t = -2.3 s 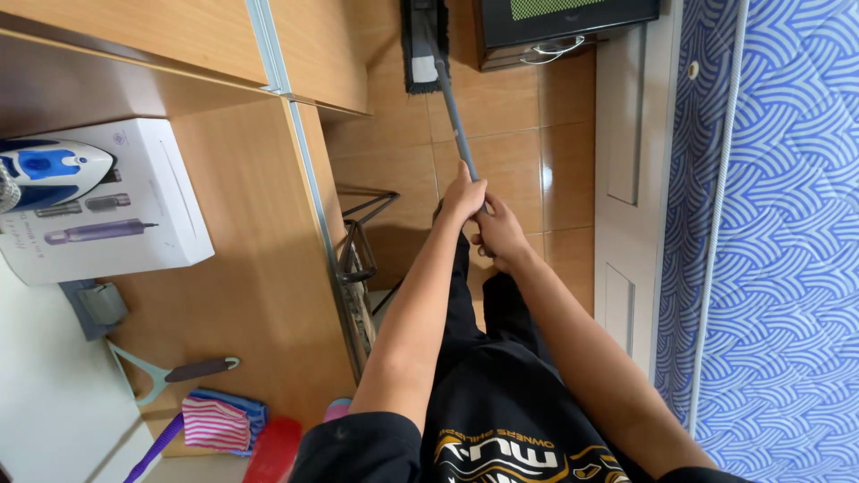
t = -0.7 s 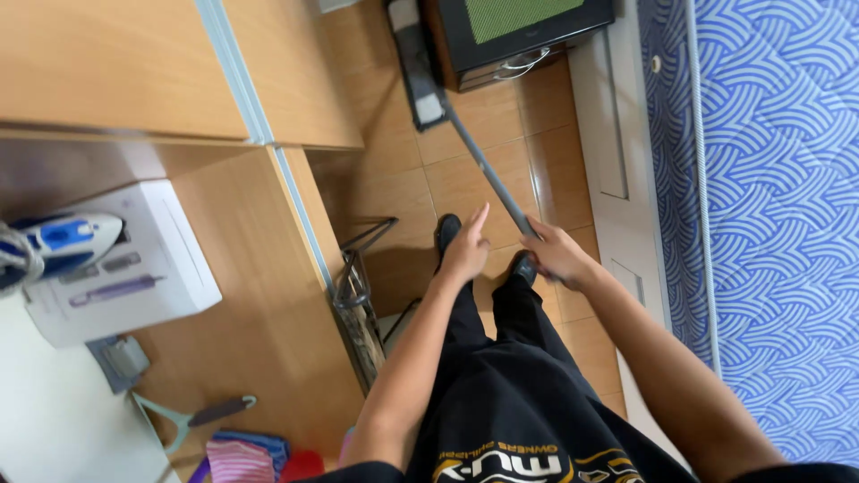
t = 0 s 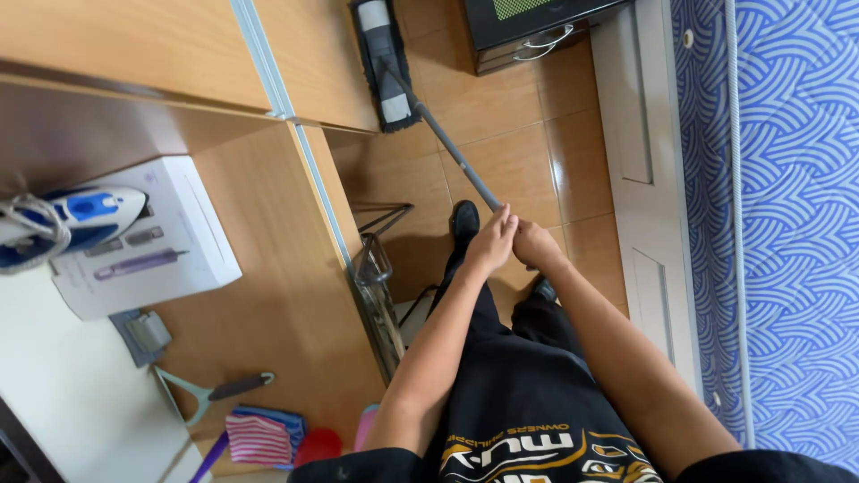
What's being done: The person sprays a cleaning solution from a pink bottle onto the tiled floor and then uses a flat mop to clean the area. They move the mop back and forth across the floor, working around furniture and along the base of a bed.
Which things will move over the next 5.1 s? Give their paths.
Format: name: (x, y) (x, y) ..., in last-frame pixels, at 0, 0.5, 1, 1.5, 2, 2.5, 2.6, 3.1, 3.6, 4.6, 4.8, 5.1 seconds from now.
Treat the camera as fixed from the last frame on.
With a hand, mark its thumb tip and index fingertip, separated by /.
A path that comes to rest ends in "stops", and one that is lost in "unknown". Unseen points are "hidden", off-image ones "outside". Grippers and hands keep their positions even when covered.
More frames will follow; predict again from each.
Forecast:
gray flat mop with long handle: (400, 82) (500, 211) (503, 248) (518, 364) (472, 388) (509, 371) (515, 369) (443, 353) (457, 338) (435, 319) (460, 316) (553, 324)
left hand: (513, 216)/(505, 203) (608, 355)/(602, 326) (572, 398)/(554, 376) (591, 448)/(586, 422) (587, 445)/(570, 411) (655, 407)/(649, 399) (645, 407)/(641, 403) (533, 372)/(517, 368) (551, 376)/(532, 361) (525, 372)/(503, 345) (577, 381)/(563, 347) (707, 425)/(700, 383)
right hand: (511, 229)/(509, 231) (627, 350)/(626, 365) (602, 361)/(601, 336) outside/(637, 449) (612, 460)/(596, 435) (686, 433)/(684, 426) (673, 440)/(677, 440) (544, 400)/(548, 397) (570, 414)/(567, 406) (533, 384)/(527, 385) (596, 384)/(590, 387) (745, 420)/(728, 419)

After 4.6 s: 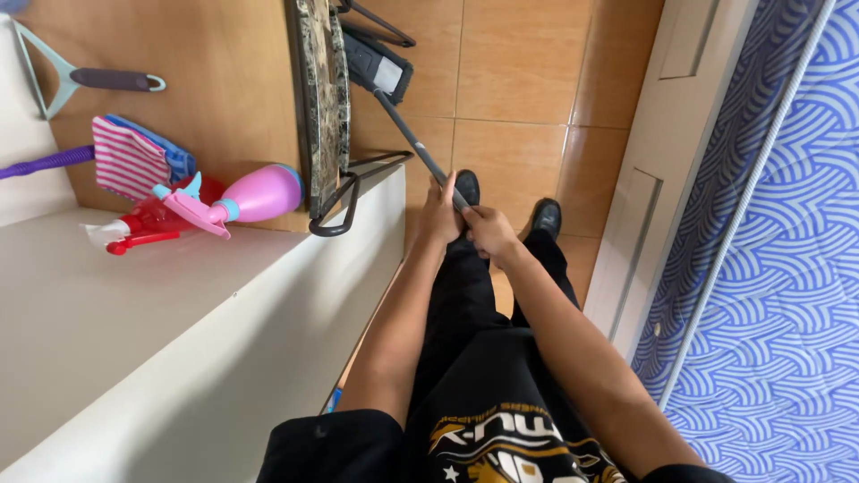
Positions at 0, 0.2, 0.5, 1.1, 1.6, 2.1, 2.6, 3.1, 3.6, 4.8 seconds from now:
gray flat mop with long handle: (380, 94) (410, 97) (517, 125) outside outside outside outside outside outside (368, 80)
left hand: (464, 209)/(450, 169) (519, 231)/(517, 185) (645, 293)/(659, 243) (604, 100)/(637, 74) (432, 62)/(423, 27) (555, 83)/(574, 65) (462, 40)/(443, 18) (532, 40)/(526, 19) (572, 122)/(568, 91) (440, 184)/(433, 147)
right hand: (467, 209)/(461, 215) (538, 226)/(530, 233) (694, 286)/(673, 289) (667, 129)/(663, 125) (433, 57)/(443, 63) (604, 96)/(607, 89) (459, 46)/(467, 51) (542, 29)/(540, 23) (590, 133)/(592, 117) (450, 177)/(444, 187)

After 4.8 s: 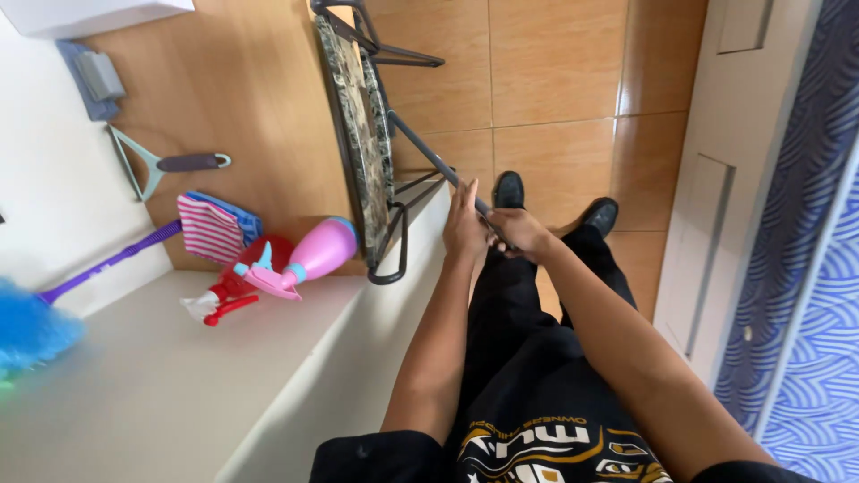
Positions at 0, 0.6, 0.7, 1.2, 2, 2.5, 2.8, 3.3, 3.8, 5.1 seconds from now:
gray flat mop with long handle: (400, 125) (451, 149) (464, 158) (464, 167) (485, 161) (623, 137) (567, 45) outside outside (597, 154)
left hand: (482, 212)/(470, 177) (563, 284)/(562, 232) (595, 293)/(595, 238) (596, 243)/(564, 208) (650, 267)/(618, 201) (742, 290)/(716, 276) (696, 152)/(666, 156) (481, 53)/(467, 27) (580, 56)/(559, 42) (692, 305)/(696, 281)
right hand: (491, 208)/(486, 217) (626, 257)/(629, 261) (656, 259)/(664, 267) (577, 246)/(588, 248) (690, 262)/(711, 257) (805, 353)/(780, 335) (724, 211)/(721, 186) (501, 57)/(496, 47) (618, 49)/(588, 34) (741, 375)/(745, 330)

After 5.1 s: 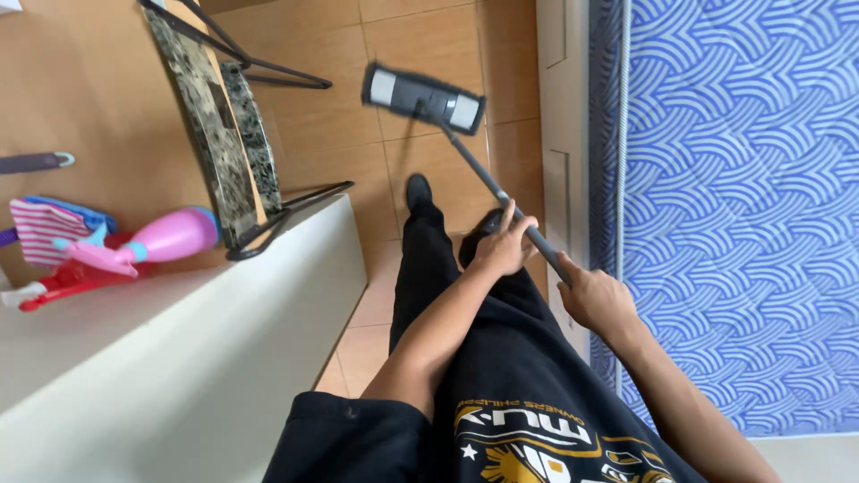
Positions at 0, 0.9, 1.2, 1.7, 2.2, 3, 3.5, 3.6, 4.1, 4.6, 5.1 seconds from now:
gray flat mop with long handle: (438, 121) (289, 159) (301, 178) (325, 186) (421, 262) (406, 335) (397, 371) (398, 365) (475, 417) (500, 406) (504, 351)
left hand: (538, 246)/(536, 224) (396, 256)/(386, 216) (411, 258)/(411, 215) (425, 274)/(403, 240) (499, 360)/(498, 335) (459, 432)/(476, 412) (434, 482)/(443, 449) (432, 476)/(441, 441) outside outside outside
right hand: (564, 283)/(565, 249) (415, 252)/(406, 228) (444, 260)/(429, 231) (425, 310)/(429, 292) (518, 418)/(522, 387) outside/(492, 453) outside/(444, 478) outside/(443, 461) outside outside outside

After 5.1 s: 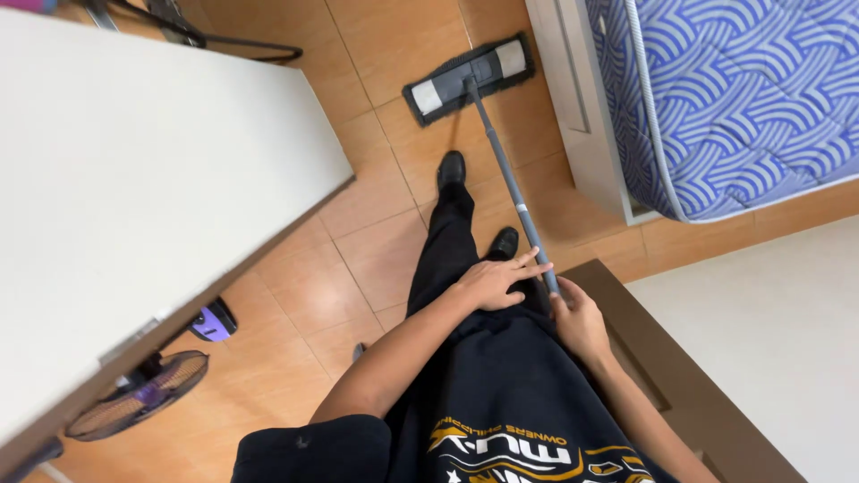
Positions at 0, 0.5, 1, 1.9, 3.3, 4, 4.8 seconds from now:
gray flat mop with long handle: (475, 94) (488, 64) (537, 204) (480, 175) (463, 247) (383, 194) (447, 207)
left hand: (516, 299)/(551, 267) (503, 195)/(526, 151) (592, 360)/(629, 341) (544, 319)/(578, 302) (589, 340)/(605, 308) (529, 284)/(523, 244) (605, 284)/(607, 255)
right hand: (553, 295)/(558, 280) (529, 166)/(530, 153) (639, 371)/(630, 352) (580, 344)/(580, 329) (623, 353)/(620, 343) (548, 291)/(549, 261) (629, 287)/(629, 268)

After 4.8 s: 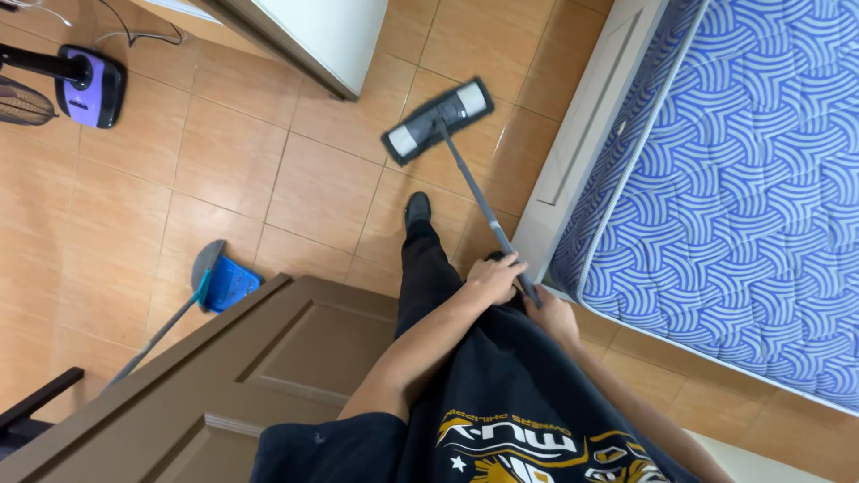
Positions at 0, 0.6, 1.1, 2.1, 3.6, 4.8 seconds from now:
gray flat mop with long handle: (446, 134) (444, 99) (559, 219) (398, 98) (385, 162) (449, 174)
left hand: (509, 286)/(526, 266) (515, 282)/(536, 253) (609, 329)/(638, 291) (442, 172)/(435, 172) (421, 222)/(410, 221) (491, 245)/(476, 244)
right hand: (526, 297)/(533, 287) (534, 266)/(541, 258) (663, 340)/(669, 325) (445, 191)/(442, 197) (400, 256)/(407, 264) (472, 288)/(474, 295)

